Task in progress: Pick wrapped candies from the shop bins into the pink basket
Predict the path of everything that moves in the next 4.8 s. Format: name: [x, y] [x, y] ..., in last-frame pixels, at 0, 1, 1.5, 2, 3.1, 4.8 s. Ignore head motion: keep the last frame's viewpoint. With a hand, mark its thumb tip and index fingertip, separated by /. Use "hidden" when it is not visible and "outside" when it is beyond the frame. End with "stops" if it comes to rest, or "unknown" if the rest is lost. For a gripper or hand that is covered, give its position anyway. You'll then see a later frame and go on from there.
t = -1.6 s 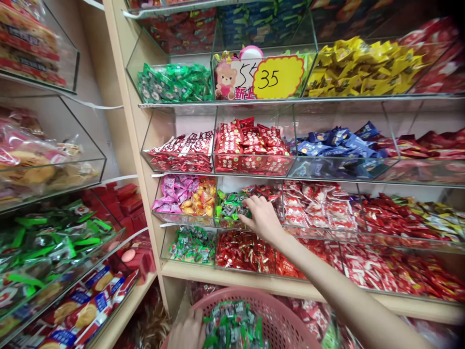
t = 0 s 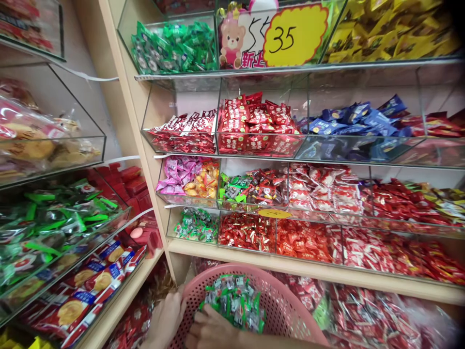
pink plastic basket: [243, 314] hidden hidden hidden [244, 327] hidden
green and clear wrapped candy: hidden hidden [238, 178] [245, 238] hidden hidden
right hand: outside/[196, 343] [233, 195]/[222, 187] [235, 186]/[232, 175] [244, 237]/[240, 237] outside/[202, 337] [237, 183]/[232, 179]

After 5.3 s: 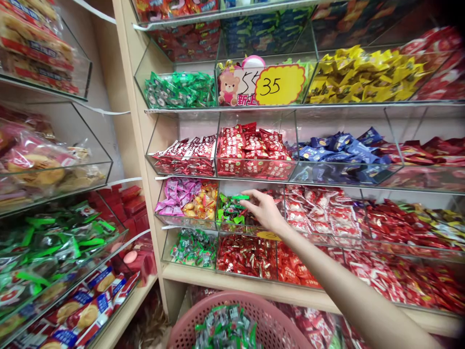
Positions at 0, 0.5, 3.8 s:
pink plastic basket: hidden outside [231, 348]
green and clear wrapped candy: [240, 200] [225, 303] hidden
right hand: [240, 202]/[240, 197] [224, 302]/[231, 305] [241, 304]/[238, 302]

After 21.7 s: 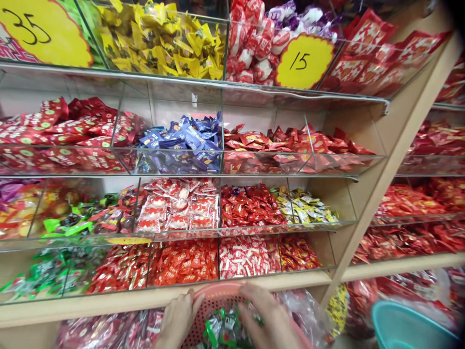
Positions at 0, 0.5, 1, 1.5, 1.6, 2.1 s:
pink plastic basket: [229, 322] [238, 319] [238, 316] [241, 341] [237, 348] outside
red wrapped candy: hidden hidden [240, 207] [238, 229] [228, 253] outside
right hand: [244, 305]/[238, 291] [227, 219]/[225, 212] [240, 210]/[241, 203] [239, 236]/[241, 225] [230, 263]/[231, 253] outside

